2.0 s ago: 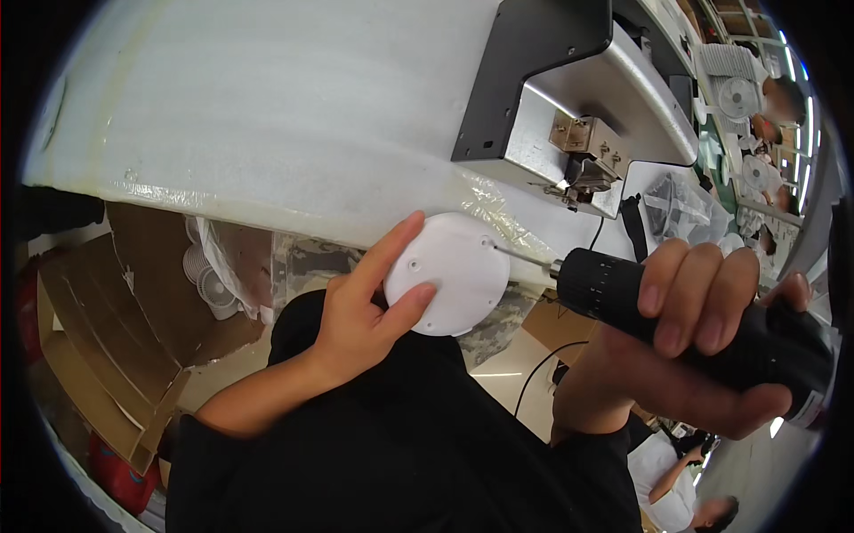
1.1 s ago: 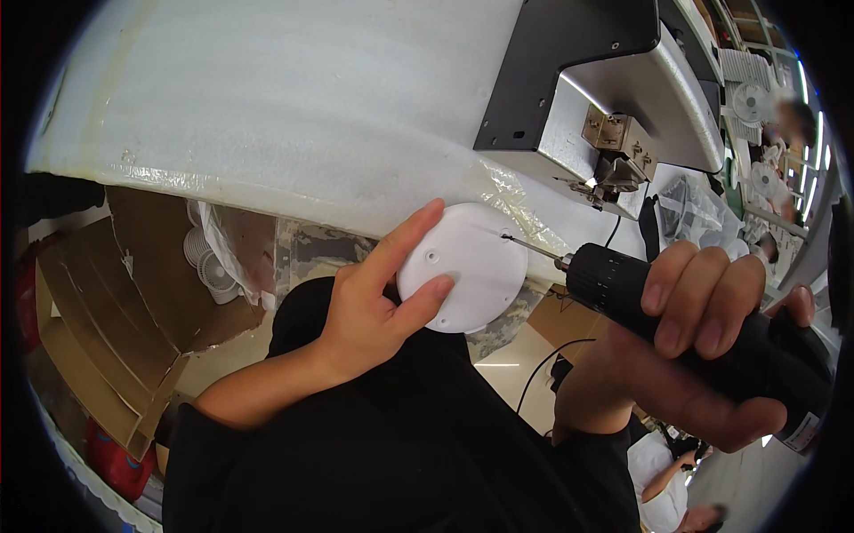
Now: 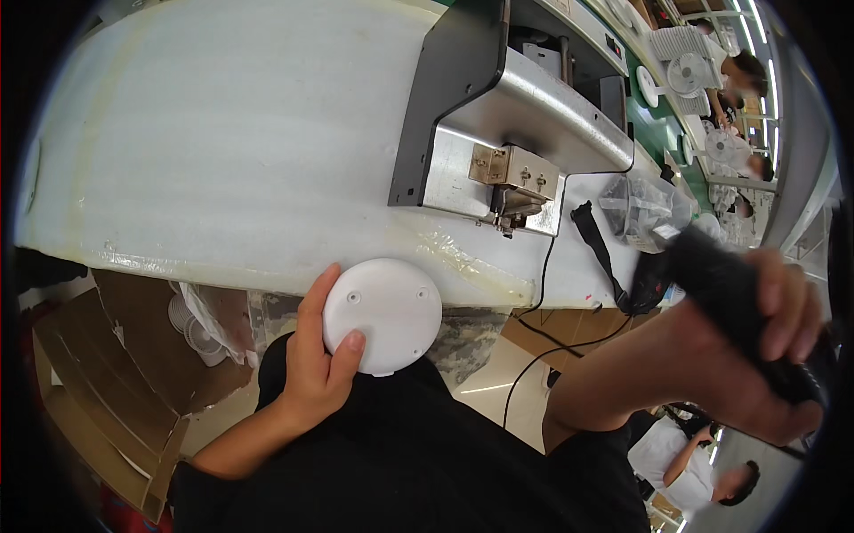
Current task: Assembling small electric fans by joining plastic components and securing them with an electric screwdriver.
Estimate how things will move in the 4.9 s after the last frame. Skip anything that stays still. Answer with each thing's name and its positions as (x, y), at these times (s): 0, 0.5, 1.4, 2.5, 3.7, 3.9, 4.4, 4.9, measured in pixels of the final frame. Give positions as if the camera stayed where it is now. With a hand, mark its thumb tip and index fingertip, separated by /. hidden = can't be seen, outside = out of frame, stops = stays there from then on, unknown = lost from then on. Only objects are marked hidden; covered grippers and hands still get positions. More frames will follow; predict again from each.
black electric screwdriver: (741, 306) (685, 296) (628, 331) (721, 331) (612, 340) (617, 324) (716, 350) (705, 286)
small white desk fan: (383, 316) (384, 315) (405, 301) (388, 302) (410, 305) (415, 300) (413, 297) (408, 311)
left hand: (362, 339)/(332, 273) (360, 336)/(324, 268) (396, 326)/(361, 247) (370, 319)/(342, 250) (391, 318)/(367, 251) (403, 331)/(367, 257) (401, 343)/(365, 261) (396, 334)/(367, 265)

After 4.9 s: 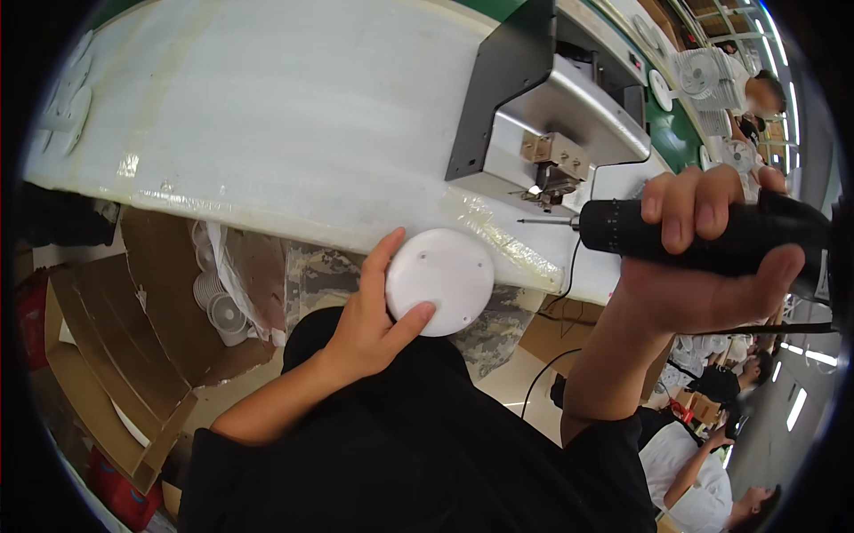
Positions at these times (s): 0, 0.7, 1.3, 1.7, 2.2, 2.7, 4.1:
black electric screwdriver: (701, 237) (636, 268) (634, 296) (703, 236) (703, 224) (692, 241) (646, 223)
small white desk fan: (439, 281) (445, 289) (444, 287) (406, 299) (355, 308) (375, 325) (407, 372)
left hand: (425, 305)/(406, 234) (429, 311)/(418, 237) (431, 303)/(427, 234) (379, 301)/(376, 237) (287, 291)/(310, 230) (275, 289)/(324, 242) (340, 344)/(360, 385)
right hand: (788, 284)/(771, 164) (633, 342)/(605, 159) (553, 387)/(550, 147) (766, 261)/(746, 161) (761, 259)/(744, 149) (757, 321)/(746, 200) (403, 435)/(434, 420)

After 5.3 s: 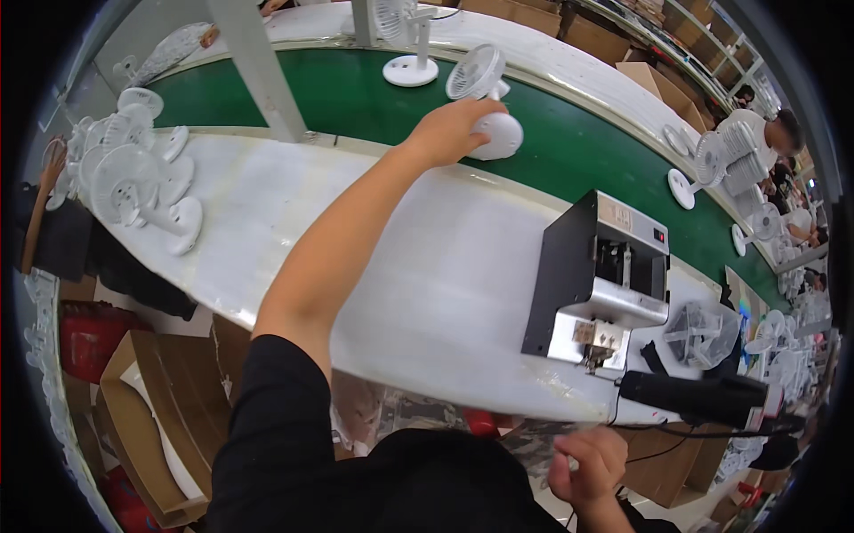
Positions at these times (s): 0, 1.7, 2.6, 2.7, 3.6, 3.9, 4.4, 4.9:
black electric screwdriver: (694, 397) (709, 378) (707, 344) (705, 355) (671, 397) (659, 411) (648, 428) (714, 370)
small white desk fan: (411, 40) hidden (525, 427) (523, 427) (528, 422) (526, 420) (525, 421) (511, 425)
right hand: (554, 458)/(562, 445) (759, 413)/(774, 336) (762, 358)/(750, 294) (766, 359)/(745, 285) unknown

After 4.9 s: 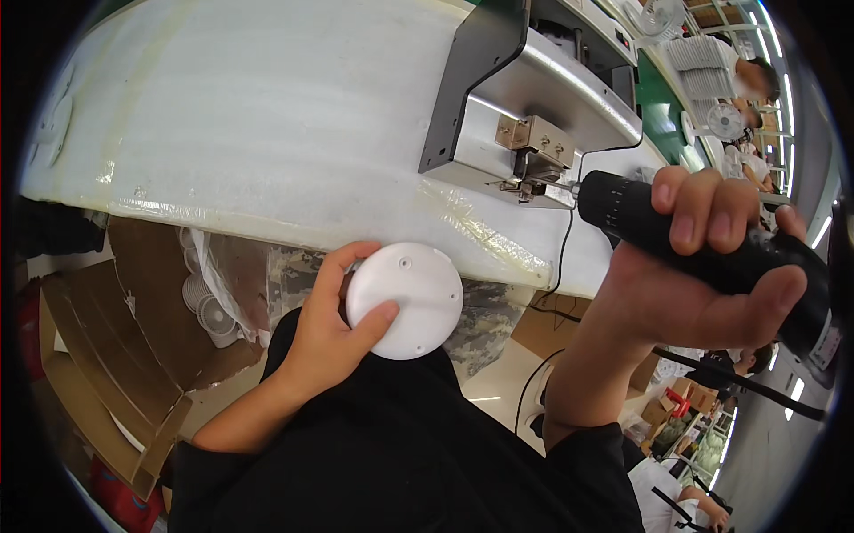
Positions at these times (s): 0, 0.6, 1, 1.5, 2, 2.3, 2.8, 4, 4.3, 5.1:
black electric screwdriver: (707, 247) (588, 281) (535, 267) (586, 318) (722, 257) (656, 279) (522, 268) (735, 287) (715, 226) (421, 229)
small white desk fan: (406, 300) (422, 292) (424, 291) (419, 291) (414, 282) (410, 289) (419, 283) (399, 287) (395, 280) (418, 273)
left hand: (393, 315)/(368, 241) (411, 297)/(401, 235) (413, 296)/(404, 236) (407, 292)/(389, 231) (395, 301)/(376, 236) (400, 302)/(379, 235) (411, 297)/(401, 230) (387, 301)/(358, 233) (380, 301)/(354, 227) (402, 289)/(394, 221)
right hand: (794, 299)/(793, 186) (724, 377)/(731, 194) (678, 389)/(666, 215) (625, 418)/(667, 187) (788, 309)/(790, 195) (779, 338)/(772, 199) (714, 385)/(712, 177) (792, 371)/(812, 234) (805, 289)/(781, 158) (741, 372)/(704, 103)

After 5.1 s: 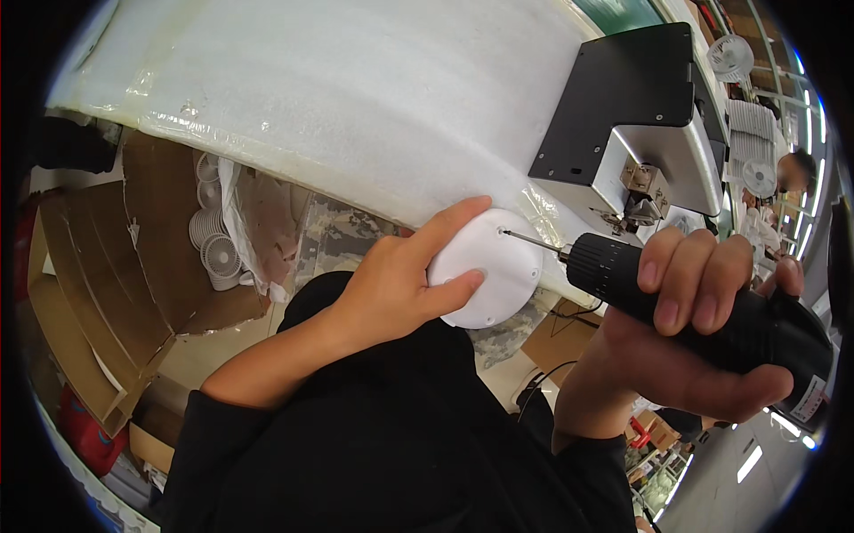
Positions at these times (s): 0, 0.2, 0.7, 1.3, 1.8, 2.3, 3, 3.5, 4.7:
black electric screwdriver: (694, 309) (692, 316) (668, 298) (694, 361) (740, 317) (727, 306) stops
small white desk fan: (486, 268) (490, 269) (495, 270) (493, 268) (463, 260) (415, 297) (444, 333) (425, 321) (449, 302)
left hand: (467, 280)/(472, 209) (471, 280)/(477, 210) (468, 287)/(481, 212) (472, 281)/(480, 214) (441, 262)/(444, 217) (373, 248)/(398, 232) (390, 298)/(409, 296) (401, 317)/(388, 338) (423, 292)/(411, 321)
right hand: (760, 417)/(799, 259) (766, 423)/(803, 260) (742, 429)/(770, 266) (683, 464)/(763, 246) (767, 333)/(775, 259) (748, 382)/(778, 257) (409, 387)/(439, 380) (385, 377)/(418, 373) (399, 368)/(430, 355)

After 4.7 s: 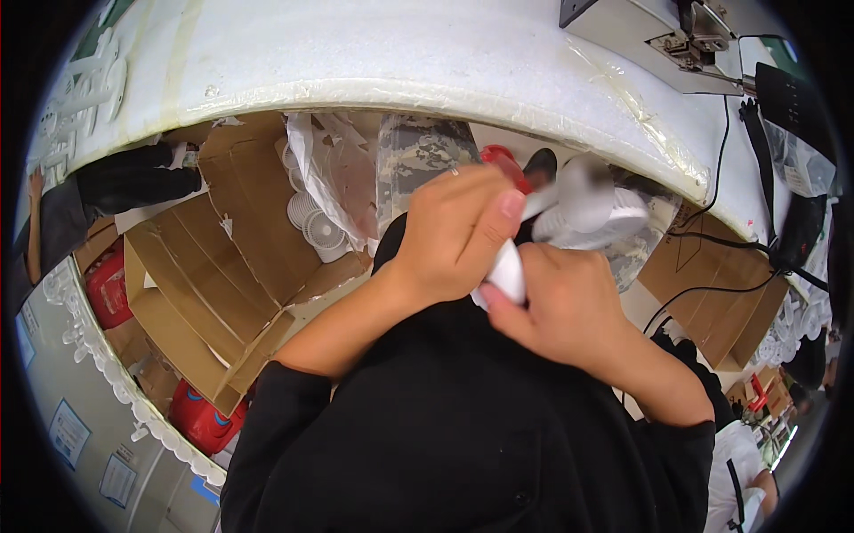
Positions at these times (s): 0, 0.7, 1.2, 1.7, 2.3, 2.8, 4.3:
small white desk fan: (540, 220) (523, 254) (464, 277) outside hidden hidden hidden
left hand: (487, 194)/(489, 238) (449, 220)/(464, 272) (392, 236)/(393, 289) unknown
right hand: (483, 296)/(521, 280) (471, 319)/(506, 304) (409, 357)/(444, 338) (583, 183)/(594, 177) (667, 117)/(650, 117) (649, 108)/(650, 118) unknown

